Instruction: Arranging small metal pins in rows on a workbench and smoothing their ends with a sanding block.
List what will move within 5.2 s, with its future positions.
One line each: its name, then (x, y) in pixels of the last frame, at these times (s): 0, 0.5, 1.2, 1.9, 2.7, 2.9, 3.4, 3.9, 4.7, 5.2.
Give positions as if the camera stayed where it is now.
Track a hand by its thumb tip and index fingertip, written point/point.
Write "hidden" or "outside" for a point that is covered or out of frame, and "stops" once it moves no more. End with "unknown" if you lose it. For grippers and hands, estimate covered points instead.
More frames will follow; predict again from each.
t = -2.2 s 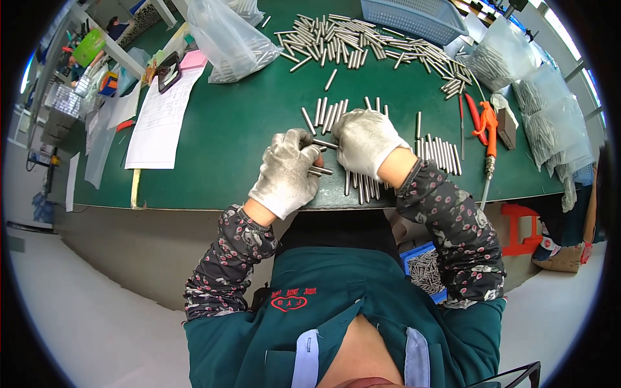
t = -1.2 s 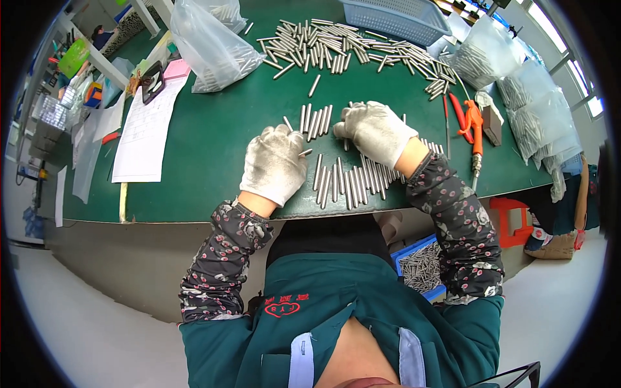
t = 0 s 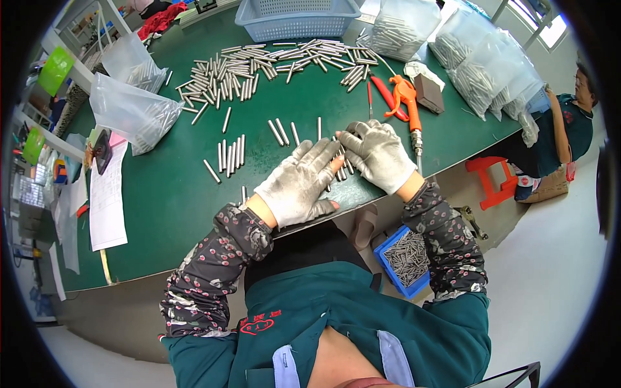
row of metal pins: (335, 171) (338, 179) (311, 194) (292, 208) (310, 194) (314, 194) (303, 200) (306, 199) (315, 191) (315, 191)
pair of metal pins: (278, 132) (278, 132) (278, 132) (278, 132) (278, 132) (278, 132) (278, 132) (278, 132) (272, 127) (267, 123)
small metal pin: (295, 134) (295, 134) (295, 134) (295, 134) (295, 134) (295, 134) (295, 134) (302, 122) (372, 136) (385, 167)
left hand: (335, 207)/(339, 156) (329, 223)/(337, 160) (301, 244)/(296, 167) (289, 238)/(278, 182) (249, 252)/(236, 200) (253, 252)/(244, 201) (262, 241)/(246, 205) (260, 237)/(246, 201) (281, 125)/(269, 125) (261, 129)/(255, 131)
right hand: (349, 154)/(341, 135) (334, 190)/(340, 143) (315, 226)/(312, 162) (295, 230)/(287, 179) (389, 164)/(386, 156) (385, 156)/(383, 147) (308, 134)/(311, 115) (314, 125)/(316, 120) (379, 139)/(380, 136) (394, 154)/(388, 147)

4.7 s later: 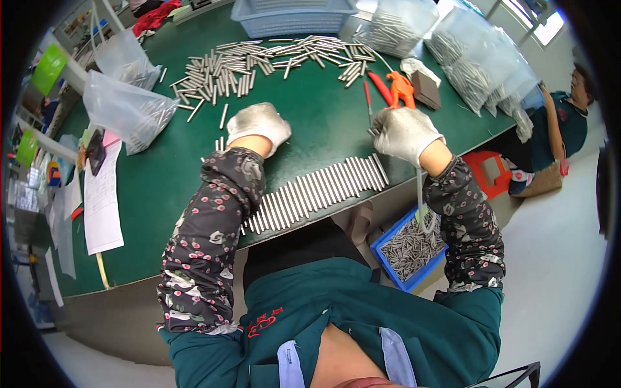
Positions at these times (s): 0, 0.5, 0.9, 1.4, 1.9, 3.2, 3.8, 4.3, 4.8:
pair of metal pins: (273, 124) (268, 121) (204, 215) (223, 213) hidden hidden hidden hidden hidden
small metal pin: (372, 133) (386, 165) hidden hidden hidden hidden hidden hidden hidden
left hand: (280, 122)/(267, 123) (260, 127)/(254, 129) (204, 213)/(195, 211) (232, 220)/(219, 198) (297, 231)/(282, 174) (361, 226)/(364, 169) (357, 227)/(355, 172) (374, 221)/(379, 172) (379, 214)/(387, 170)
right hand: (378, 136)/(379, 133) (392, 151)/(386, 144) (387, 152)/(385, 144) (381, 144)/(380, 134) (400, 166)/(398, 149) (395, 207)/(404, 173) (397, 206)/(404, 176) (397, 200)/(400, 175) (398, 200)/(395, 185)

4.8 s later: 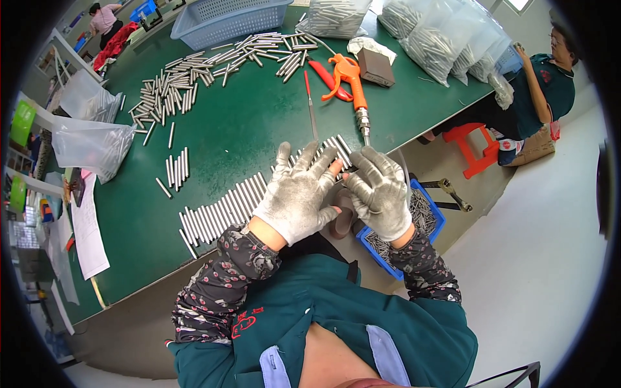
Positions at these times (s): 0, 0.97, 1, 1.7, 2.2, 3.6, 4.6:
row of metal pins: (262, 189) (258, 188) (257, 188) (254, 190) (270, 188) (262, 189) (291, 188)
right hand: (355, 192)/(348, 177) (363, 183)/(359, 163) (362, 185)/(357, 165) (359, 185)/(357, 162) (363, 185)/(356, 162) (356, 186)/(353, 163) (340, 199)/(332, 179)

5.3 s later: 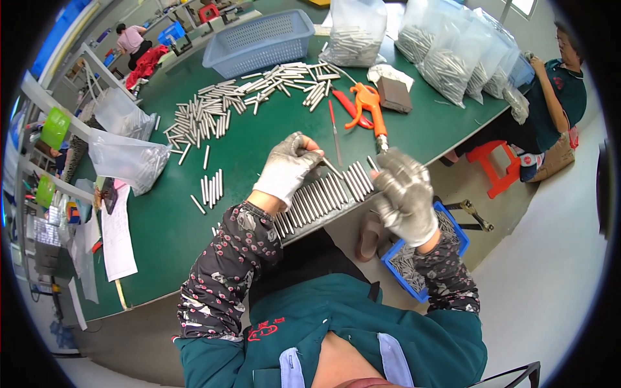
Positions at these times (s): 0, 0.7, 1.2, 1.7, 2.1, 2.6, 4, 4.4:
brown sanding block: (394, 94) (398, 89) (307, 160) (309, 148) (322, 146) (315, 158) (307, 146) (309, 148)
small metal pin: (332, 168) (303, 164) (298, 162) (306, 166) stops
left hand: (320, 153)/(317, 153) (292, 153)/(293, 149) (294, 155)/(295, 154) stops
right hand: (379, 194)/(376, 173) (389, 93)/(403, 81) (318, 180)/(309, 149) (317, 170)/(306, 145) (323, 168)/(314, 144) (317, 176)/(310, 156) (313, 163)/(305, 148) (317, 161)/(309, 147)

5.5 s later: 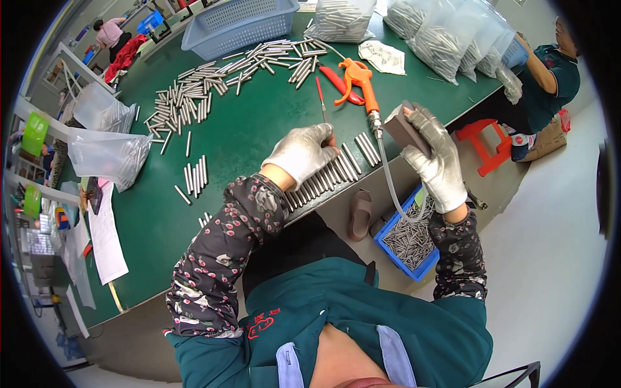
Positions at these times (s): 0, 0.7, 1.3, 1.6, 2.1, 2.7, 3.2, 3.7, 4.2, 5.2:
brown sanding block: (407, 131) (409, 134) (414, 129) (407, 132) (406, 142) (369, 151) (304, 143) (289, 136) (260, 156) (280, 130)
row of metal pins: (306, 190) (287, 192) (288, 192) (283, 193) (286, 188) (275, 205) stops
small metal pin: hidden hidden hidden hidden hidden (281, 149) (256, 153) (256, 157) (247, 153) (259, 155)
left hand: (332, 154)/(326, 148) (287, 243)/(271, 185) (235, 252)/(197, 203) (265, 234)/(223, 179) (325, 195)/(297, 154) (290, 169)/(271, 134) (265, 165)/(254, 150) (249, 155)/(255, 154) stops
right hand: (404, 154)/(408, 113) (409, 151)/(410, 117) (412, 139)/(414, 108) (406, 147)/(407, 113) (406, 159)/(407, 123) (373, 172)/(369, 130) (314, 164)/(300, 128) (298, 156)/(284, 125) (270, 155)/(262, 139) (277, 152)/(269, 140)

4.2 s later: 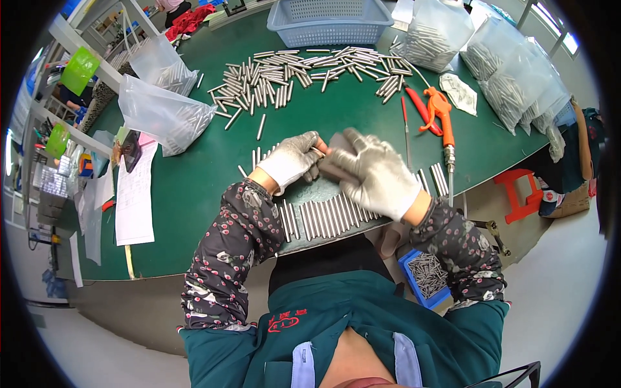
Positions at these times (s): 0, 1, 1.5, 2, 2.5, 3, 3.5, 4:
brown sanding block: (340, 160) (365, 139) (352, 152) (344, 166) (359, 142) (338, 158) (342, 156) (349, 156)
small metal pin: (318, 152) (330, 158) (324, 159) (320, 160) (324, 164) (322, 151) (326, 155) (331, 158)
right hand: (350, 162)/(345, 144) (357, 161)/(351, 146) (353, 173)/(346, 159) (356, 164)/(350, 153) (359, 153)/(358, 142) (353, 159)/(346, 144) (353, 157)/(347, 142) (358, 172)/(343, 146)

